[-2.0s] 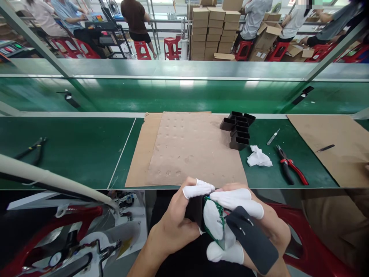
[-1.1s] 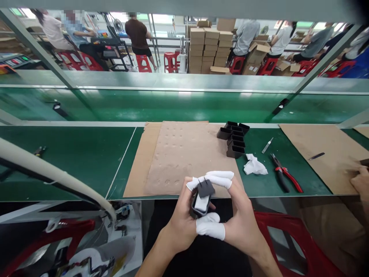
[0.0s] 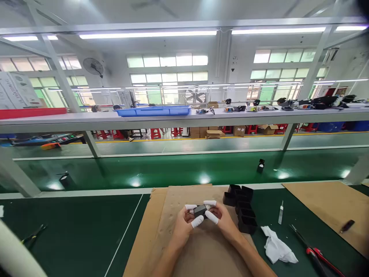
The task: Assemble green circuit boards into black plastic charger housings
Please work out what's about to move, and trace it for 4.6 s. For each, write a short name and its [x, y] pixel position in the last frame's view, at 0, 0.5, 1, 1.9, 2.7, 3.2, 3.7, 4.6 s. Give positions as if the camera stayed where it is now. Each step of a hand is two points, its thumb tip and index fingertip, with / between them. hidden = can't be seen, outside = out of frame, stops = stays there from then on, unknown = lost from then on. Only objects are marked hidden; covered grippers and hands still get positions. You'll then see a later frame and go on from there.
green circuit board with black plug cover: [197, 202] [197, 203] [198, 205] [194, 201] [208, 211] [205, 197] [204, 199] [202, 205]
left hand: [206, 219]/[198, 208] [205, 224]/[197, 208] [207, 229]/[198, 211] [203, 227]/[199, 208] [210, 224]/[203, 208] [208, 220]/[200, 204] [207, 218]/[202, 205] [205, 224]/[199, 205]
right hand: [205, 212]/[203, 204] [205, 214]/[203, 204] [204, 217]/[202, 208] [203, 221]/[201, 206] [206, 225]/[207, 208] [208, 208]/[207, 203] unknown

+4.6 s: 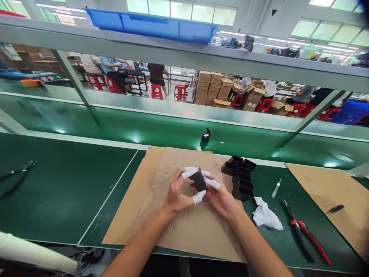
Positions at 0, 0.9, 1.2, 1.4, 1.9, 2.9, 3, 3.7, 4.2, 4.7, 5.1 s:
black plastic charger housing: [198, 182] [194, 175] [198, 182] [199, 183] [196, 182] [203, 187] stops
green circuit board with black plug cover: [200, 171] [199, 176] [203, 184] [207, 183] [210, 180] [217, 183] [227, 186] [217, 188] stops
left hand: [200, 189]/[198, 170] [194, 185]/[196, 172] [197, 190]/[202, 175] [198, 192]/[205, 175] [196, 190]/[201, 174] [201, 199]/[206, 175] [201, 201]/[207, 176] [206, 203]/[211, 176] stops
right hand: [205, 180]/[197, 174] [198, 183]/[202, 176] [201, 183]/[200, 174] [204, 181]/[201, 175] [207, 177]/[209, 170] [215, 197]/[216, 174] [224, 197]/[224, 174] [210, 203]/[215, 179] [209, 205]/[213, 180] stops

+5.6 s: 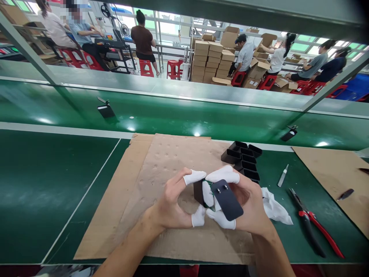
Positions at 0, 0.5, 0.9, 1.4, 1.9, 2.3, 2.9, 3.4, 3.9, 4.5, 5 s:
green circuit board with black plug cover: [214, 195] [213, 194] [214, 195] [221, 199] [216, 198] [215, 198] [215, 196] [214, 196] [211, 195] [207, 189] [210, 190]
right hand: [211, 211]/[211, 184] [205, 212]/[209, 183] [209, 216]/[215, 182] [212, 224]/[217, 184] [209, 216]/[213, 185] [208, 217]/[211, 186] [208, 216]/[212, 184] [208, 216]/[209, 183] [207, 209]/[208, 184] [207, 202]/[208, 180] [212, 205]/[219, 181]

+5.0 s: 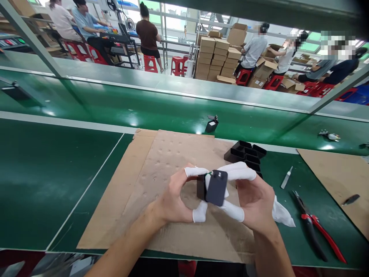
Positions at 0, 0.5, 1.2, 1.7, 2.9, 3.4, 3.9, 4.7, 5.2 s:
black plastic charger housing: [202, 187] [208, 190] [201, 191] [200, 190] [201, 173] [163, 151] [164, 153] [192, 168] [194, 167]
green circuit board with black plug cover: [214, 187] [237, 195] [216, 195] [213, 195] [196, 163] [172, 151] [174, 151] [189, 163] [190, 162]
left hand: [203, 203]/[209, 175] [207, 207]/[211, 174] [209, 210]/[210, 175] [209, 211]/[209, 173] [203, 178]/[199, 165] [156, 149]/[161, 146] [157, 151]/[163, 145] [197, 176]/[195, 171] [196, 175]/[193, 173]
right hand: [215, 202]/[224, 178] [237, 217]/[234, 178] [210, 214]/[219, 178] [207, 209]/[214, 178] [197, 182]/[203, 167] [208, 165]/[208, 159] [205, 168]/[203, 167] [214, 162]/[210, 164] [216, 162]/[213, 165]

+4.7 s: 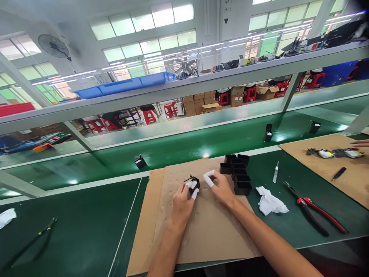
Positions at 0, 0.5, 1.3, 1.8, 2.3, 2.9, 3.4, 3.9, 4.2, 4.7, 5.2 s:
black plastic charger housing: [193, 185] [194, 184] [189, 183] [198, 185] [198, 183] [206, 239] [207, 238] [203, 244] [220, 226] [216, 233] [207, 232]
green circuit board with black plug cover: [190, 182] [190, 182] [186, 181] [193, 181] [194, 183] [199, 209] [204, 239] [200, 243] [228, 215] [225, 217] [203, 232]
left hand: [198, 190]/[195, 187] [197, 190]/[194, 188] [194, 189]/[191, 188] [183, 188]/[182, 194] [175, 183]/[176, 192] [178, 183]/[179, 191] [179, 183]/[180, 191] stops
right hand: [206, 177]/[205, 180] [207, 177]/[207, 179] [205, 179]/[204, 182] [197, 192]/[194, 181] [202, 188]/[198, 184] [221, 250]/[210, 237] [222, 254]/[209, 243] [213, 253]/[207, 243] [229, 232]/[221, 219] [226, 234]/[221, 221] [216, 246]/[207, 234]

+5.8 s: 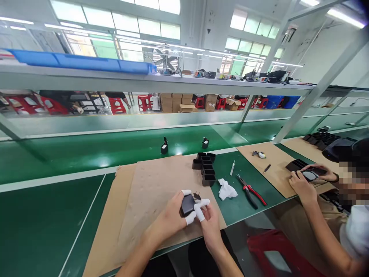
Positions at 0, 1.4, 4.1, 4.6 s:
black plastic charger housing: [187, 205] [167, 221] hidden outside
green circuit board with black plug cover: [197, 198] [180, 209] outside outside
left hand: [191, 214]/[194, 196] [170, 225]/[170, 207] unknown
right hand: [192, 208]/[195, 202] [180, 208]/[178, 197] outside outside

